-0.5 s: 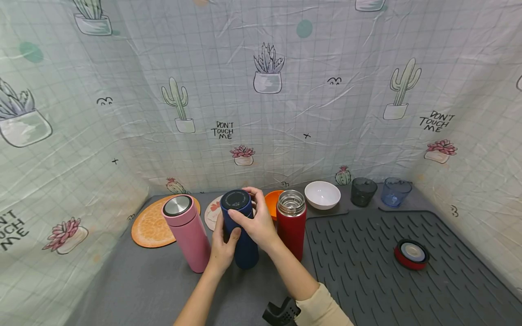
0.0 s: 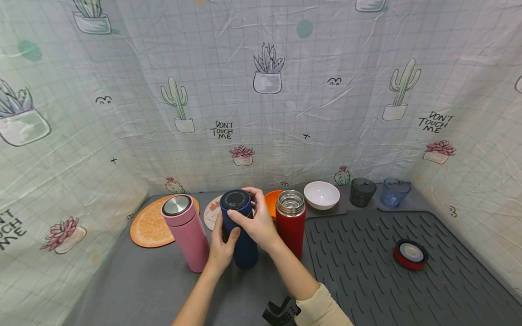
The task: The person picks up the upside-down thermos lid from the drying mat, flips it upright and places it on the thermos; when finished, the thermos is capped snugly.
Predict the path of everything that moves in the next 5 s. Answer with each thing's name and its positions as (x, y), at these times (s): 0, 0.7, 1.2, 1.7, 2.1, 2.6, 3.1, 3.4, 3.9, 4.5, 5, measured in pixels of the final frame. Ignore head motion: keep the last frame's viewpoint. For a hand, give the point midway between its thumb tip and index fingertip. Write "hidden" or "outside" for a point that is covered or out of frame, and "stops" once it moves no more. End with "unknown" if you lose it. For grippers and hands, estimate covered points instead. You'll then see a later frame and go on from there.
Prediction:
red thermos lid with steel top: (410, 254) (410, 254) (410, 254) (410, 254) (410, 254) (410, 254) (410, 254) (410, 254) (413, 254) (409, 253) (357, 247)
left hand: (233, 214) (234, 215) (235, 215) (234, 217) (224, 212) (236, 244) (260, 269) (264, 274) (265, 277) (266, 276) (282, 268)
right hand: (235, 200) (233, 199) (234, 201) (234, 199) (242, 199) (288, 240) (372, 250) (404, 244) (412, 250) (407, 251) (354, 246)

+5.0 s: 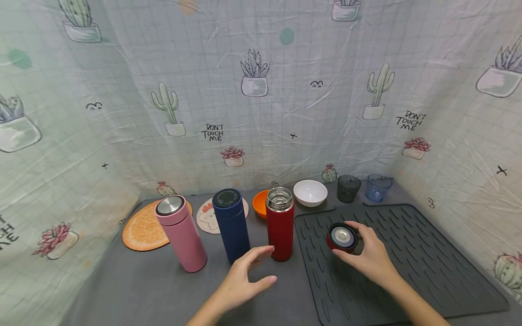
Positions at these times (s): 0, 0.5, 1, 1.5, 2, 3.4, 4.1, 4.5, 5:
red thermos lid with steel top: (342, 238) (287, 251) (264, 248) (258, 237) (268, 246) (282, 192) stops
left hand: (272, 261) (278, 247) (267, 248) (259, 239) (269, 247) (274, 207) stops
right hand: (339, 238) (282, 252) (260, 250) (264, 246) (266, 243) (280, 192) stops

